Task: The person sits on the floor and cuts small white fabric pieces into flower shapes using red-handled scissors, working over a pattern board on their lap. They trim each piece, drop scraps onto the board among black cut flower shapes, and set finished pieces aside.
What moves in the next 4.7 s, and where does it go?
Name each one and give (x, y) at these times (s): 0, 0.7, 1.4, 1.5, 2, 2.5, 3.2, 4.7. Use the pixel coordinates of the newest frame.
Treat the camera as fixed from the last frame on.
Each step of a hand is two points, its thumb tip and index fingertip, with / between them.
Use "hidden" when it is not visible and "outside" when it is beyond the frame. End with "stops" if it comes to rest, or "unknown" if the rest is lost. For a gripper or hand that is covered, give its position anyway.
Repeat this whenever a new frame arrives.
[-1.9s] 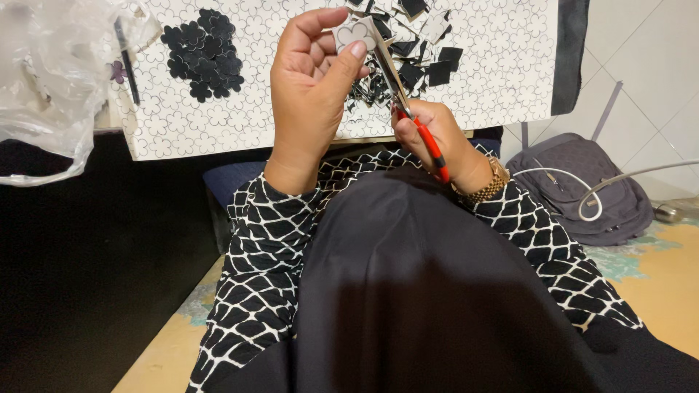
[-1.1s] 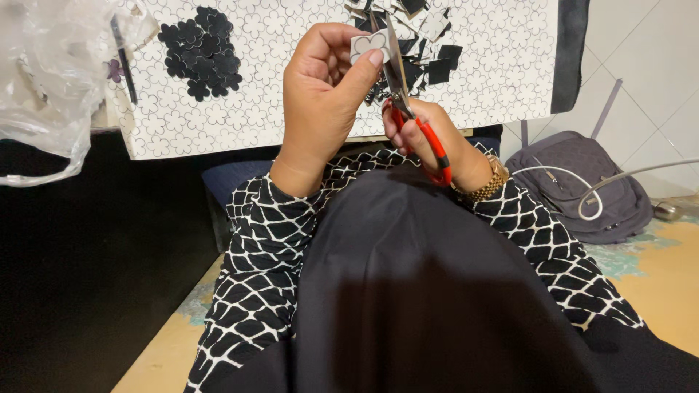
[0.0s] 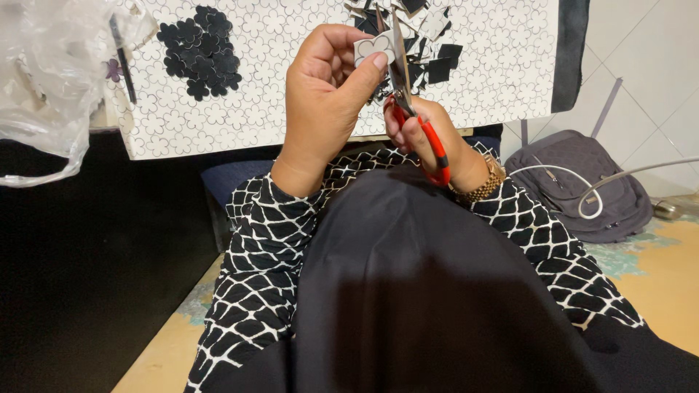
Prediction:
white fabric piece with flower outline: (375, 49) (367, 45) (372, 49) (374, 47) (375, 50) (375, 45) (382, 52) (394, 73)
left hand: (380, 61)/(370, 42) (368, 56)/(356, 36) (371, 58)/(359, 41) (371, 58)/(359, 43) (371, 57)/(363, 50) (366, 52)/(358, 39) (370, 57)/(360, 51) (391, 81)/(385, 78)
right hand: (414, 123)/(388, 123) (407, 127)/(397, 138) (411, 127)/(394, 137) (413, 126)/(394, 139) (414, 128)/(398, 138) (413, 132)/(399, 141) (413, 132)/(397, 141) (420, 133)/(387, 133)

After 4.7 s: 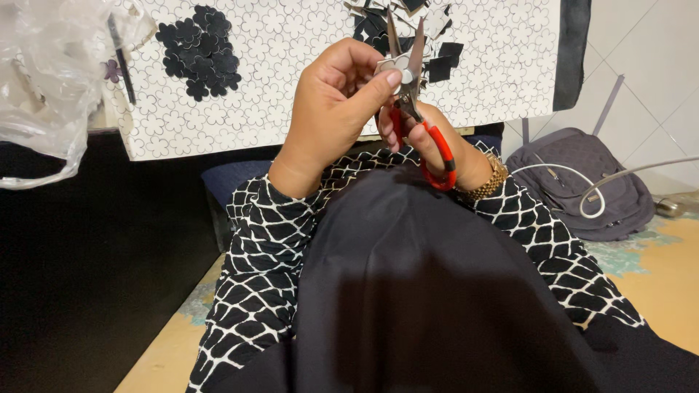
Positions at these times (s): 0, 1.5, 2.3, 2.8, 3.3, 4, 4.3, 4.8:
red-handled scissors: (408, 103) (404, 103) (400, 106) (400, 107) (399, 107) (397, 107) stops
white fabric piece with flower outline: (394, 72) (388, 65) (379, 64) (379, 65) (378, 65) (376, 63) stops
left hand: (391, 80)/(385, 77) (379, 64)/(371, 59) stops
right hand: (421, 132)/(388, 132) (412, 124)/(384, 121) (406, 132)/(391, 140) (406, 130)/(389, 137) (404, 128)/(388, 137) (401, 130)/(389, 140) (398, 129)/(389, 140) (393, 130)/(387, 140)

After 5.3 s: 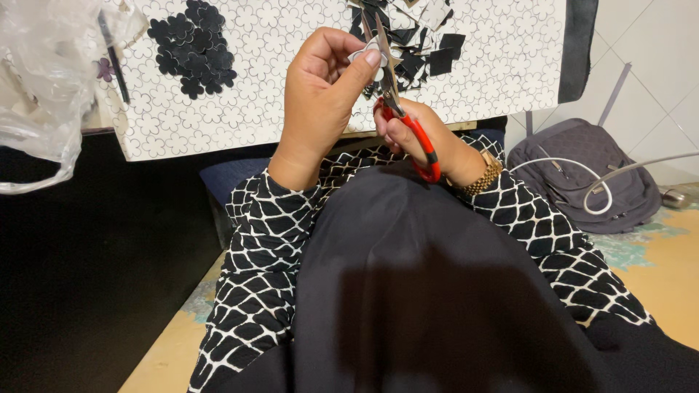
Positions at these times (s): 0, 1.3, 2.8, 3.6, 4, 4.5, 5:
left hand: (374, 57)/(365, 53) (373, 58)/(364, 54) (378, 65)/(369, 58) (378, 67)/(370, 56) (379, 68)/(374, 61) (379, 71)/(375, 64) (380, 72)/(378, 68)
right hand: (393, 125)/(387, 135) (390, 124)/(385, 137) (391, 116)/(383, 134) (389, 111)/(384, 135) (389, 106)/(384, 132) stops

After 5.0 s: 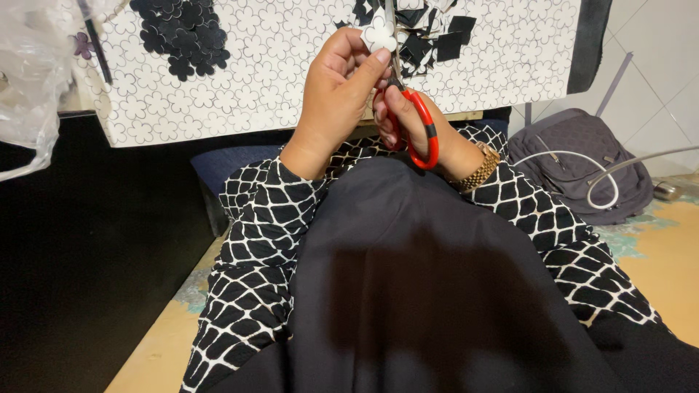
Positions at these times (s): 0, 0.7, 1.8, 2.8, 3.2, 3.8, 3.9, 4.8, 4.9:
red-handled scissors: (398, 85) (398, 88) (401, 100) (444, 105) (443, 111) (441, 105) (441, 104) (438, 97) (437, 95)
white fabric piece with flower outline: (379, 35) (380, 35) (374, 50) (433, 51) (428, 56) (426, 69) (431, 65) (444, 53) (445, 51)
left hand: (383, 55)/(381, 51) (377, 54)/(375, 49) (367, 54)/(367, 43) (430, 67)/(421, 50) (427, 70)/(416, 52) (425, 78)/(416, 62) (424, 65)/(418, 55) (432, 62)/(422, 64) (432, 63)/(423, 65)
right hand: (394, 88)/(386, 120) (395, 99)/(385, 118) (400, 125)/(378, 110) (450, 149)/(408, 106) (455, 150)/(413, 120) (457, 148)/(399, 108) (461, 142)/(402, 112) (455, 130)/(406, 122) (454, 127)/(410, 123)

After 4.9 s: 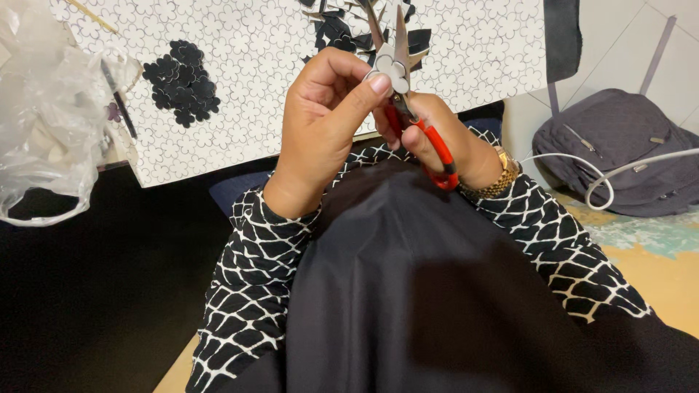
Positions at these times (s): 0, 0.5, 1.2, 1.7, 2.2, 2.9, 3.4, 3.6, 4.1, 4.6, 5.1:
white fabric piece with flower outline: (389, 71) (379, 73) (365, 74) (357, 74) (341, 73) (336, 63) (331, 55) (334, 51) (337, 57) (334, 56) (339, 60)
left hand: (378, 83)/(373, 86) (371, 83)/(366, 82) (357, 78)/(352, 77) (346, 73)/(345, 75) (332, 65)/(328, 68) (338, 65)/(329, 53) (336, 68)/(321, 42) (341, 66)/(341, 62) (340, 67)/(344, 69) (331, 67)/(329, 62) (340, 69)/(333, 62)
right hand: (412, 136)/(390, 136) (405, 141)/(393, 139) (401, 138)/(399, 135) (399, 137)/(396, 136) (393, 135)/(394, 139) (392, 132)/(393, 137) (388, 131)/(394, 137) (388, 131)/(392, 136) (392, 136)/(393, 140) stops

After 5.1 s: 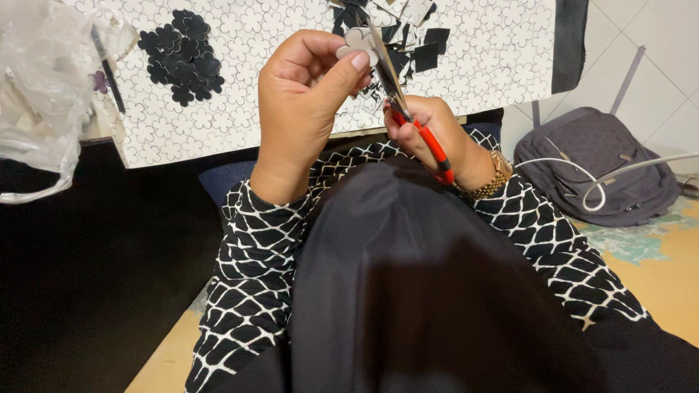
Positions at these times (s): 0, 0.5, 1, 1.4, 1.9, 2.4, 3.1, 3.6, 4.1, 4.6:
white fabric piece with flower outline: (358, 48) (358, 40) (364, 50) (373, 65) (372, 68) (376, 72) (381, 69) (386, 63) (377, 59) (366, 59)
left hand: (359, 57)/(351, 50) (349, 53)/(341, 42) (355, 60)/(344, 52) (371, 74)/(362, 69) (373, 76)/(361, 69) (375, 82)/(365, 74) (373, 71)/(368, 68) (379, 69)/(373, 66) (368, 63)/(364, 63) (354, 59)/(352, 59)
right hand: (404, 132)/(398, 137) (398, 133)/(397, 139) (404, 133)/(396, 140) (411, 137)/(383, 130) (409, 143)/(395, 139) (412, 141)/(381, 123) (418, 136)/(385, 129) (408, 122)/(386, 129) (407, 125)/(393, 134) (402, 127)/(395, 137)

